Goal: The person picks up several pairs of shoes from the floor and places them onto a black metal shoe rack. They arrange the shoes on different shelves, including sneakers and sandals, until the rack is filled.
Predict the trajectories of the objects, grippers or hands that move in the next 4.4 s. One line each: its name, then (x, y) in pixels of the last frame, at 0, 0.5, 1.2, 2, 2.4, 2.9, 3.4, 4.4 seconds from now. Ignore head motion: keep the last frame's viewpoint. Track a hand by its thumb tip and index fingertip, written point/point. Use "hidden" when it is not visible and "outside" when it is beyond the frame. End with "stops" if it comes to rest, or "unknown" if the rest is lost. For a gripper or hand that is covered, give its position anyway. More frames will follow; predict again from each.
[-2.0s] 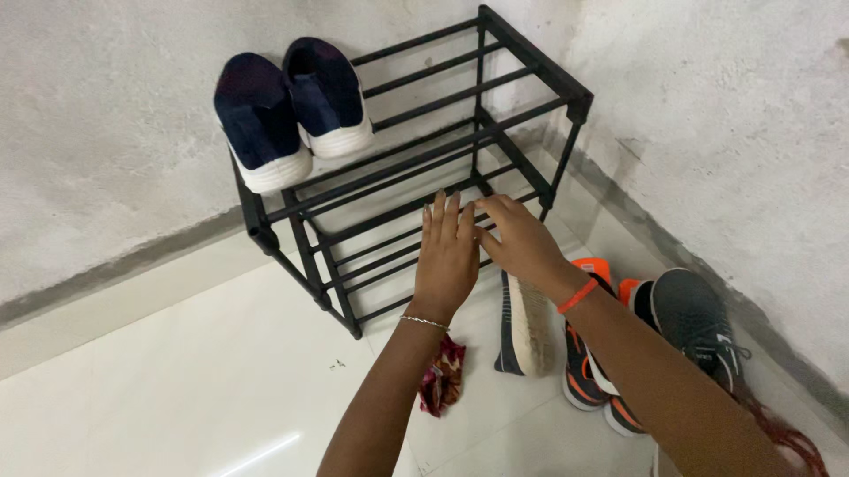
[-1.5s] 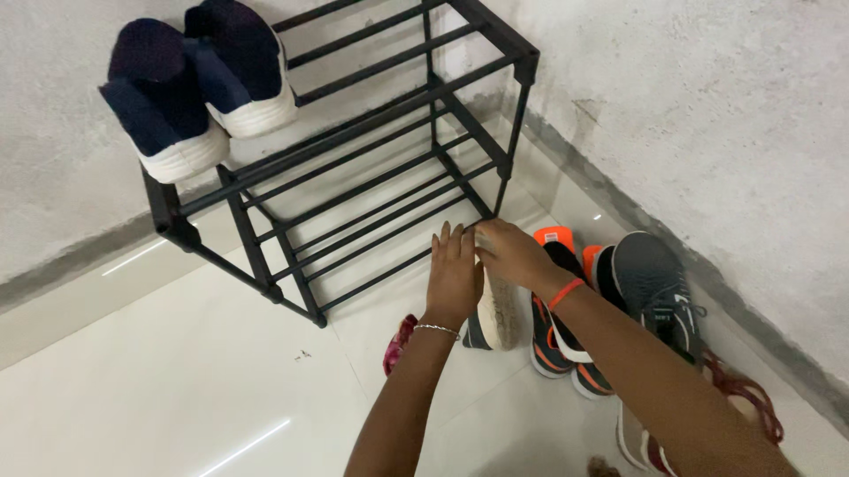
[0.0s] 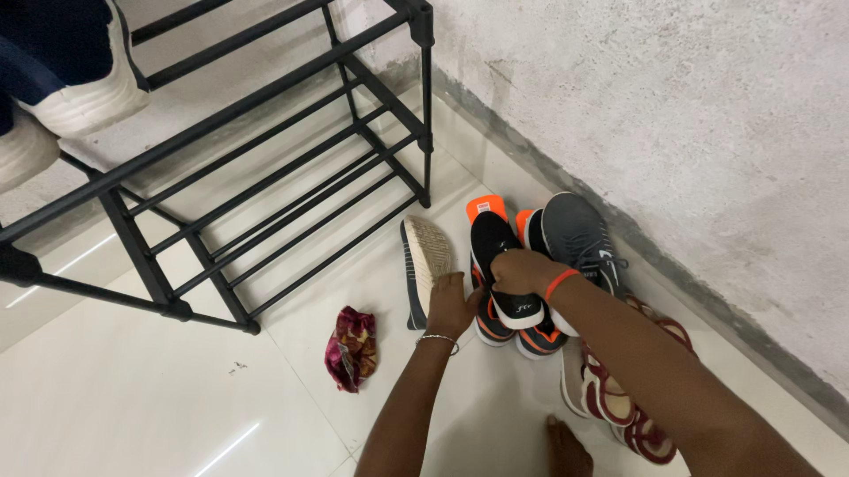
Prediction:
grey sneaker with cream sole: (426, 269) (426, 269) (430, 262) (454, 257) (453, 264) (454, 262) (491, 226) (520, 254)
grey sneaker with cream sole: (584, 248) (584, 248) (584, 248) (584, 248) (584, 248) (584, 248) (579, 266) (579, 266)
black slip-on shoe: (503, 265) (497, 259) (474, 254) (492, 239) (495, 244) (505, 249) (509, 257) (509, 257)
left hand: (482, 291)/(462, 272) (437, 306)/(415, 314) (447, 297)/(426, 300) (460, 312)/(451, 296) (461, 316)/(448, 293) (448, 303)/(457, 280) (478, 268)/(490, 252) (515, 317)/(516, 283)
right hand: (496, 290)/(504, 285) (501, 291)/(499, 285) (471, 289)/(467, 284) (487, 276)/(487, 278) (497, 283)/(497, 282) (501, 286)/(502, 275) (566, 264)/(568, 256) (599, 322)/(610, 309)

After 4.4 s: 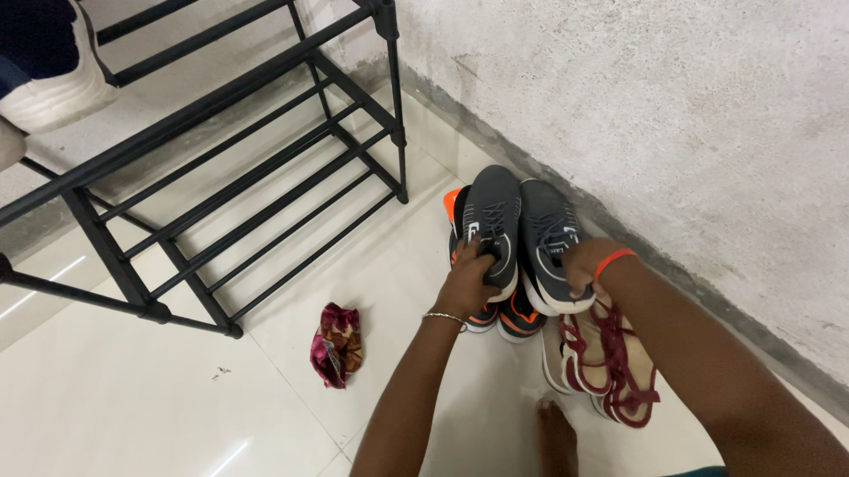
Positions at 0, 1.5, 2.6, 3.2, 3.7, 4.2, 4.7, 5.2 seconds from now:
grey sneaker with cream sole: (492, 231) (414, 1) outside outside outside outside stops
grey sneaker with cream sole: (553, 244) outside outside outside outside outside stops
left hand: (495, 297)/(494, 265) (428, 83)/(451, 65) (163, 13)/outside outside outside (220, 14)/outside (376, 125)/(355, 58) (478, 231)/(468, 187)
right hand: (577, 298)/(587, 286) (549, 35)/outside outside outside outside (267, 4)/outside (375, 109)/(362, 60) (484, 202)/(479, 186)

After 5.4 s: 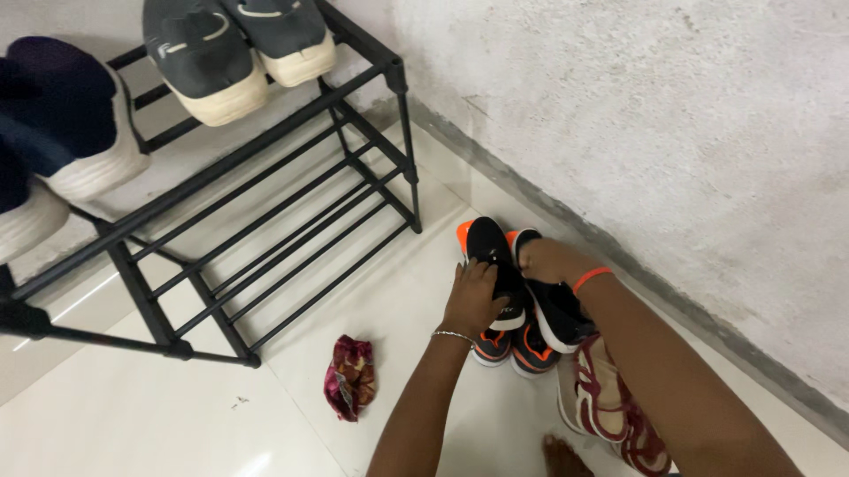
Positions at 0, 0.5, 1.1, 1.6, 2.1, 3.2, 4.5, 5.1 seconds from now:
black slip-on shoe: (496, 269) (494, 268) (492, 267) (483, 276) (450, 276) (251, 241) (160, 268) (161, 271)
black slip-on shoe: (550, 298) (553, 283) (553, 284) (543, 286) (504, 303) (46, 423) (30, 313) (77, 310)
left hand: (506, 302)/(494, 265) (522, 313)/(512, 298) (511, 320)/(506, 299) (495, 325)/(492, 309) (471, 321)/(466, 306) (295, 302)/(287, 289) (196, 313)/(184, 295) (216, 317)/(170, 297)
right hand: (525, 276)/(530, 274) (561, 322)/(560, 305) (563, 328)/(565, 318) (536, 295)/(540, 285) (495, 284)/(497, 261) (303, 299)/(290, 300) (216, 294)/(203, 286) (237, 308)/(228, 268)

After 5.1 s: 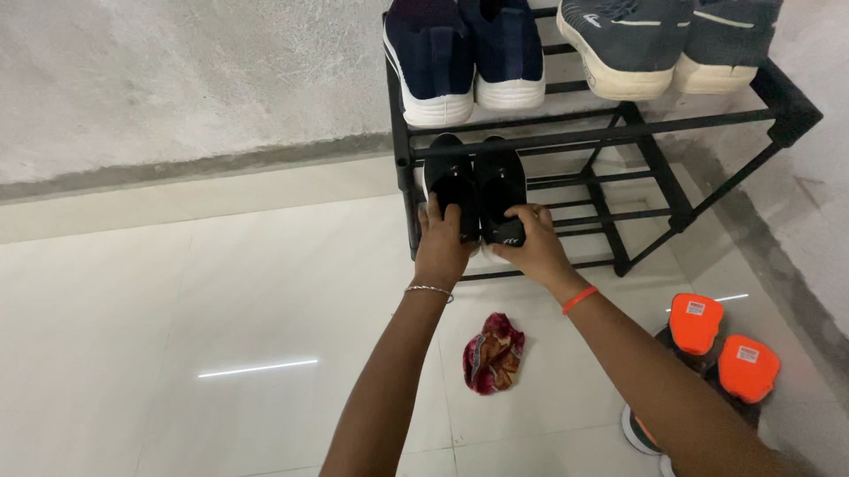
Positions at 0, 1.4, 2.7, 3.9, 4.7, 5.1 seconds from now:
black slip-on shoe: (451, 186) (437, 173) stops
black slip-on shoe: (501, 191) (486, 172) stops
left hand: (475, 247)/(457, 210) (455, 226)/(443, 205) (460, 224)/(441, 190) stops
right hand: (493, 250)/(507, 214) (492, 217)/(502, 199) (492, 210)/(504, 183) stops

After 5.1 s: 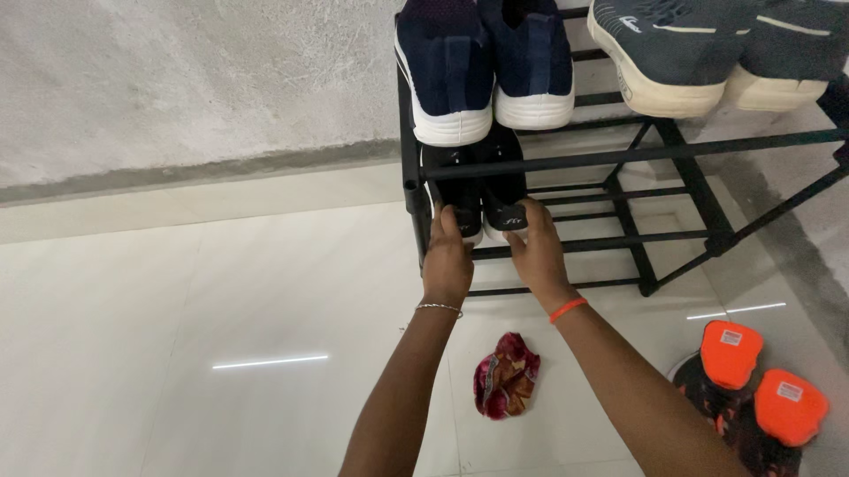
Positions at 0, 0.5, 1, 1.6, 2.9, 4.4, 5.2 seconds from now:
grey and orange sneaker: (719, 378) (719, 378) (719, 378) (719, 378) (719, 378) (707, 407) (704, 405)
grey and orange sneaker: (779, 429) (779, 429) (779, 429) (779, 429) (779, 429) (771, 464) (777, 464)
left hand: (465, 245)/(450, 209) (474, 246)/(449, 196) (491, 261)/(468, 208) (578, 319)/(595, 276) (726, 452)/(748, 422) outside/(709, 473) (683, 474)/(682, 464)
right hand: (505, 232)/(520, 200) (504, 236)/(529, 190) (500, 255)/(529, 206) (588, 309)/(612, 273) (740, 444)/(741, 409) outside outside

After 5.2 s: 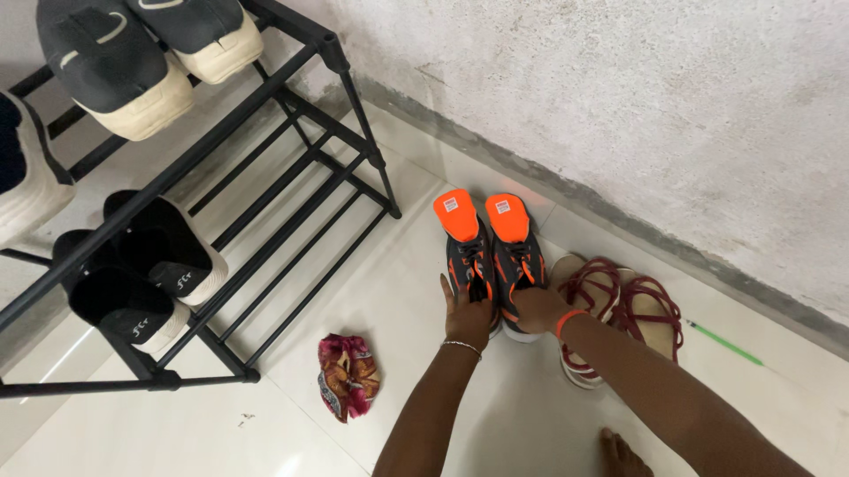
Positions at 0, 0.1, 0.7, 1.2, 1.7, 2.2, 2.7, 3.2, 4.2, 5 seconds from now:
grey and orange sneaker: (467, 260) (466, 258) (463, 260) (444, 264) (424, 253) (387, 250) (377, 249) (346, 240) (244, 215) (223, 214)
grey and orange sneaker: (517, 260) (517, 259) (512, 258) (496, 263) (475, 273) (439, 256) (427, 254) (401, 238) (295, 189) (272, 190)
left hand: (481, 321)/(479, 314) (477, 319)/(477, 310) (476, 320)/(464, 312) (467, 309)/(453, 303) (443, 304)/(432, 290) (414, 299)/(397, 288) (394, 313)/(391, 301) (380, 336)/(373, 316) (298, 286)/(284, 284) (277, 279)/(260, 256)
right hand: (527, 319)/(524, 311) (516, 312)/(516, 302) (501, 314)/(505, 292) (489, 310)/(488, 287) (471, 312)/(470, 283) (437, 318)/(437, 288) (430, 336)/(438, 312) (419, 336)/(419, 307) (346, 279)/(336, 252) (325, 257)/(305, 234)

